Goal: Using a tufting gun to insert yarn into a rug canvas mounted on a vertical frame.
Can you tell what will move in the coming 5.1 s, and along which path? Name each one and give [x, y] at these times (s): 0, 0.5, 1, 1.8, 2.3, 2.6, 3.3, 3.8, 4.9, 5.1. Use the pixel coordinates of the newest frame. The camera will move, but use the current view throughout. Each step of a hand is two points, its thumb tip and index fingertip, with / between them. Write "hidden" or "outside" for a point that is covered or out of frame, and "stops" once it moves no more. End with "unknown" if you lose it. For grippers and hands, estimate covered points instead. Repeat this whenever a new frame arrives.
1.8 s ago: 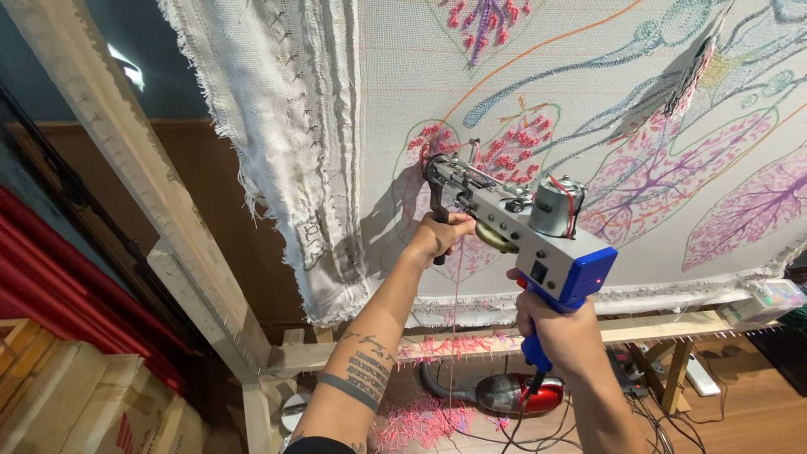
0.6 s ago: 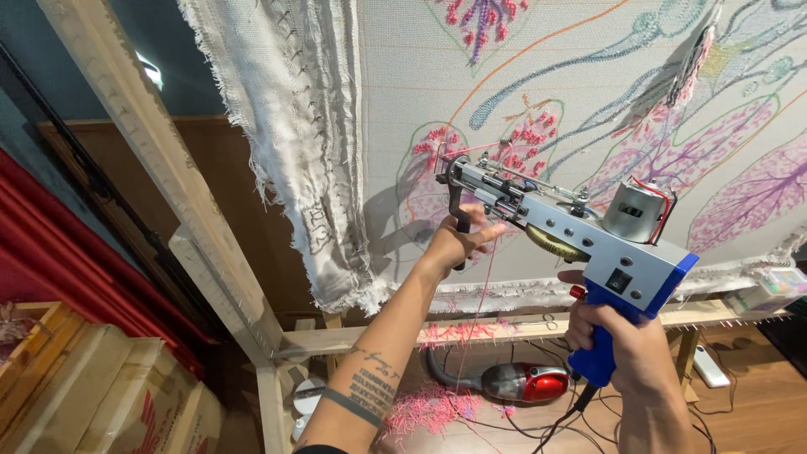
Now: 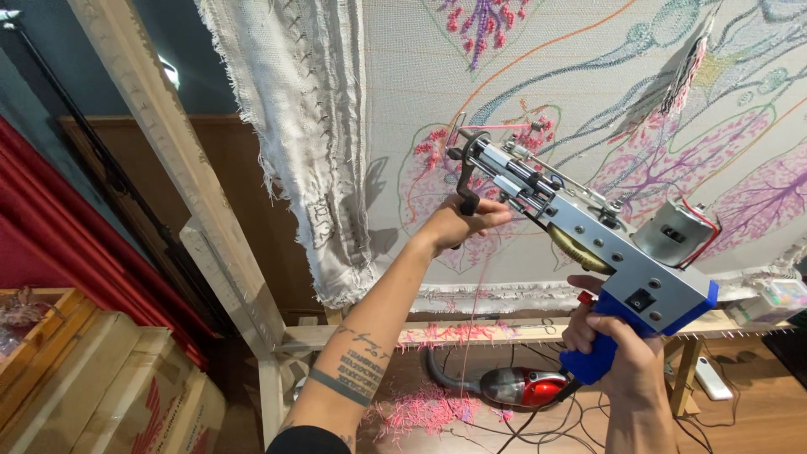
blue and silver tufting gun: [593, 241] [608, 254] [608, 260] [603, 261] [603, 259] [603, 261] [600, 263] [596, 267] [594, 272] [582, 275]
left hand: [510, 219]/[508, 212] [438, 168]/[429, 164] [436, 186]/[437, 190] [435, 179]/[425, 163] [429, 168]/[427, 173] [433, 190]/[430, 194] [419, 144]/[421, 146] [432, 186]/[433, 179] [483, 250]/[461, 217] [494, 261]/[490, 236]
right hand: [592, 320]/[574, 278] [603, 332]/[595, 297] [605, 335]/[589, 298] [603, 340]/[593, 308] [604, 338]/[593, 306] [601, 340]/[588, 307] [600, 344]/[582, 308] [600, 349]/[580, 312] [598, 351]/[590, 325] [588, 350]/[567, 316]

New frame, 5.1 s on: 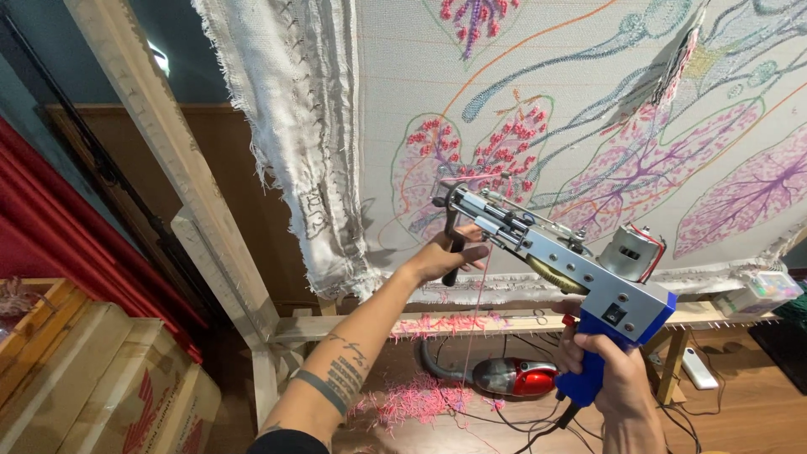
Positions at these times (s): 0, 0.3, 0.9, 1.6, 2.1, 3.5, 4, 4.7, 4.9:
blue and silver tufting gun: [572, 265] [557, 261] [521, 246] [492, 229] [463, 209] [548, 233] [552, 236] [534, 255] [534, 255]
left hand: [484, 251]/[481, 226] [486, 249]/[489, 252] [455, 232]/[458, 232] [442, 223]/[443, 225] [430, 206]/[428, 200] [464, 240]/[463, 241] [461, 239]/[460, 239] [453, 271]/[449, 273] [445, 280]/[444, 281]
right hand: [577, 340]/[557, 306] [564, 335]/[551, 305] [530, 312]/[519, 285] [496, 291]/[493, 265] [464, 264]/[460, 243] [558, 303]/[549, 276] [559, 312]/[543, 273] [551, 330]/[529, 295] [554, 333]/[530, 296]

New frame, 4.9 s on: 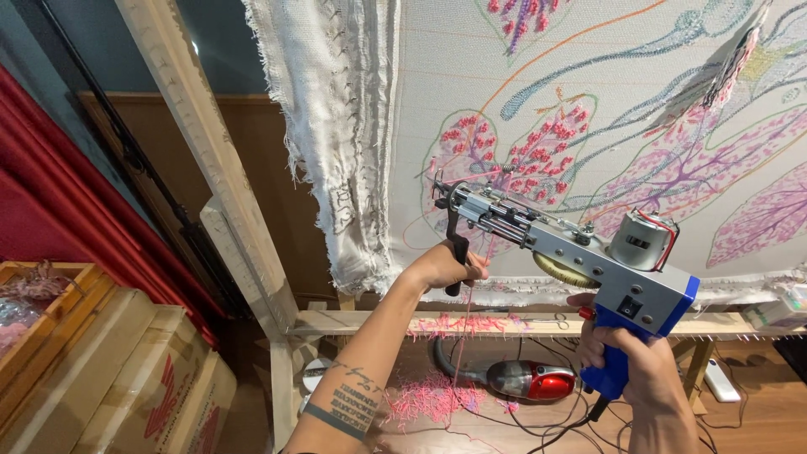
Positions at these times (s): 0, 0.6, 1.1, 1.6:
blue and silver tufting gun: [580, 257] [580, 252] [566, 234] [552, 222]
left hand: [482, 277]/[480, 278] [495, 245]/[498, 248] [489, 218]/[491, 229] [483, 221]/[481, 222]
right hand: [603, 337]/[577, 299] [594, 330]/[572, 300] [579, 309]/[562, 279] [561, 289]/[544, 261]

